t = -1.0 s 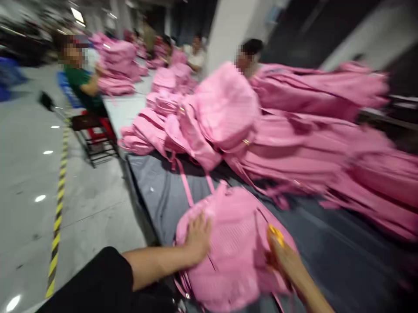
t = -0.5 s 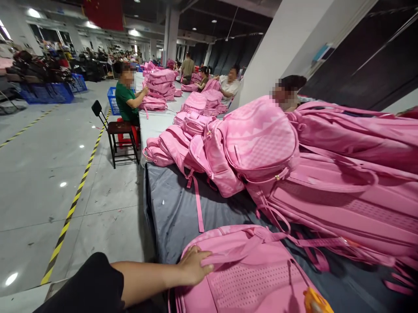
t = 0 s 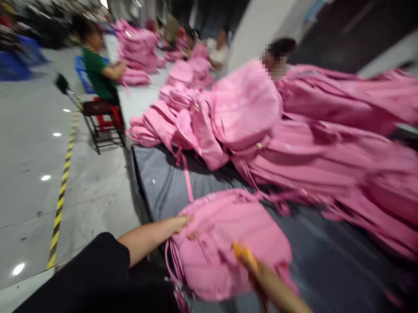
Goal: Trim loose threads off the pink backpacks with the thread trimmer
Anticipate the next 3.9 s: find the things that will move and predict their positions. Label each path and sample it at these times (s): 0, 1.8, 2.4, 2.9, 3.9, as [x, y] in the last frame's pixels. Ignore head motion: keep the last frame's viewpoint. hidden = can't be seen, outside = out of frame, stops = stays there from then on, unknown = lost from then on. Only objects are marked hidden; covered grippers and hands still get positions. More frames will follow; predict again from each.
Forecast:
pink backpack: hidden [239, 236] [242, 234] [242, 235] [248, 241]

